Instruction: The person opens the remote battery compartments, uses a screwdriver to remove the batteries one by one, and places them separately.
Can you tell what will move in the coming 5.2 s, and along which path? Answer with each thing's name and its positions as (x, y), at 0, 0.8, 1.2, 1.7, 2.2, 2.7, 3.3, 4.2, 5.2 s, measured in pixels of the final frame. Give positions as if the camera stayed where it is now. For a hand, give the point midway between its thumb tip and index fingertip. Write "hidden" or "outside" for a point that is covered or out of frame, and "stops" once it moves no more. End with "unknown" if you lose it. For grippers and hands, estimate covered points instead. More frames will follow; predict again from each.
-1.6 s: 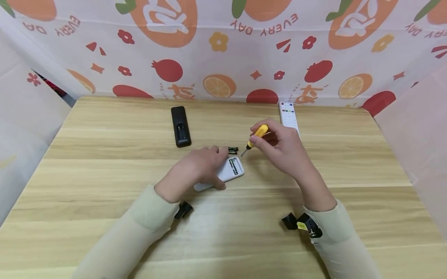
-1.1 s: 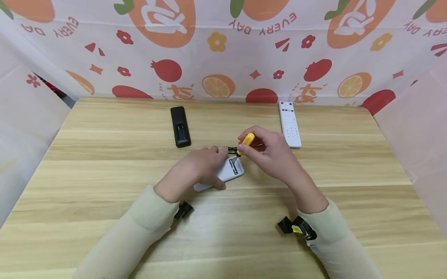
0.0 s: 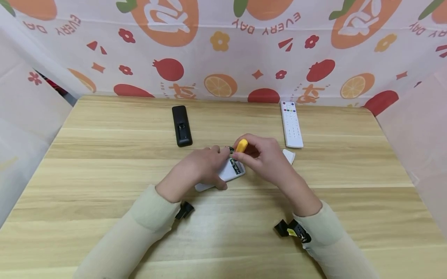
yellow-handled screwdriver: (240, 149) (226, 172) (237, 157) (251, 144) (262, 143) (283, 132) (307, 125) (325, 121) (338, 143)
short white remote: (220, 174) (218, 177) (221, 174) (224, 173) (223, 175) (225, 157) (233, 129) (243, 121) (243, 122)
green battery: (236, 166) hidden hidden (251, 167) (255, 163) stops
left hand: (216, 172) (217, 172) (220, 169) (220, 167) (217, 172) (217, 159) (221, 132) (231, 122) (232, 123)
right hand: (222, 152) (208, 173) (219, 160) (230, 145) (244, 144) (257, 132) (277, 120) (290, 113) (310, 133)

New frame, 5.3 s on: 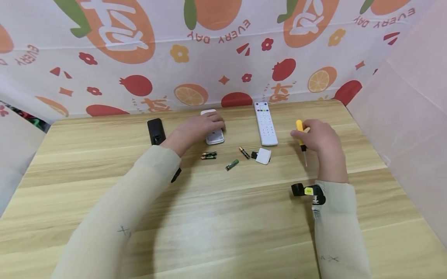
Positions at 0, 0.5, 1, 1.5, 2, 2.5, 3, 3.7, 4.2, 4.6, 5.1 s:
long white remote: (265, 123) (265, 123) (264, 123) (262, 122) (259, 111) (218, 117) (203, 119) (222, 132) (217, 145) (212, 150) (211, 155)
narrow white battery cover: hidden hidden hidden hidden hidden hidden (223, 135) (239, 133) (233, 143) (232, 147) (231, 151)
left hand: (205, 130) (240, 132) (268, 137) (264, 135) (257, 117) (210, 112) (197, 120) (200, 124) (211, 148) (210, 152) (210, 155)
right hand: (284, 131) (290, 136) (289, 142) (287, 144) (281, 134) (237, 119) (215, 125) (229, 126) (220, 135) (212, 145) (213, 144)

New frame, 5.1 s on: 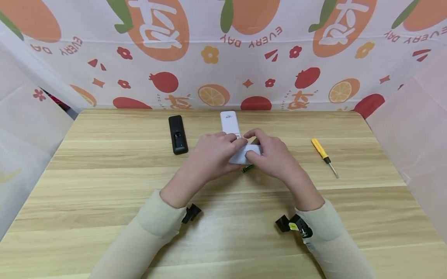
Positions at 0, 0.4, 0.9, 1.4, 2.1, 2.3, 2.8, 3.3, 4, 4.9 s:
yellow-handled screwdriver: (323, 154) (323, 154) (323, 154) (323, 154) (323, 154) (323, 154) (320, 150) (319, 151) (251, 140) (245, 149)
long white remote: (232, 155) (233, 155) (236, 153) (236, 165) (229, 175) (227, 175) (226, 168) stops
narrow white battery cover: (251, 153) (253, 153) (257, 145) (277, 142) (281, 160) (281, 160) (283, 156) (283, 156) hidden hidden
dark blue battery: hidden hidden (256, 151) (258, 163) (249, 174) (247, 175) (243, 163) stops
dark blue battery: hidden hidden (256, 154) (258, 167) (248, 178) (246, 179) (243, 167) stops
left hand: (232, 155) (233, 156) (232, 154) (231, 170) (222, 180) (220, 180) (219, 171) stops
right hand: (235, 145) (236, 142) (246, 145) (266, 140) (268, 163) (268, 157) (296, 141) (304, 140) (238, 133) (230, 147)

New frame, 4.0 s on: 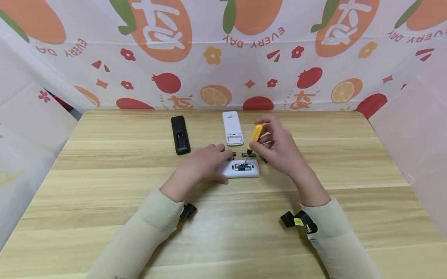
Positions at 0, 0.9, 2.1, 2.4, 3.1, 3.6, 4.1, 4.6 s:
yellow-handled screwdriver: (254, 140) (248, 150) (251, 153) (254, 151) (258, 163) (256, 159) (255, 161) (257, 157)
dark blue battery: (243, 165) (243, 165) (243, 165) (243, 165) (243, 161) (242, 158) (241, 157) (240, 154)
right hand: (241, 133) (233, 148) (237, 158) (238, 158) (245, 170) (242, 166) (241, 168) (241, 163)

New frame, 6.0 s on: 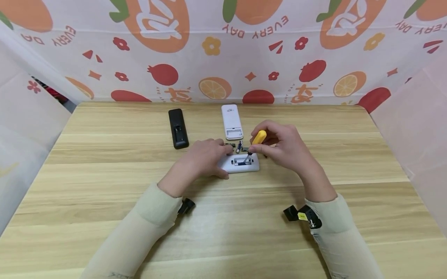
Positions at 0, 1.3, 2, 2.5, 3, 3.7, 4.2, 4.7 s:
yellow-handled screwdriver: (256, 143) (252, 151) (252, 156) (254, 153) (255, 152) (254, 147) (284, 127) (312, 123)
long white remote: (226, 164) (225, 164) (226, 164) (225, 162) (225, 162) (227, 167) (233, 171) (258, 141)
dark blue battery: (242, 164) (242, 164) (241, 161) (240, 158) (235, 150) (237, 148) (237, 148) hidden
left hand: (219, 166) (219, 166) (218, 167) (218, 164) (218, 166) (218, 170) (224, 173) (249, 137)
right hand: (240, 144) (233, 156) (235, 164) (235, 159) (235, 157) (234, 151) (266, 117) (296, 102)

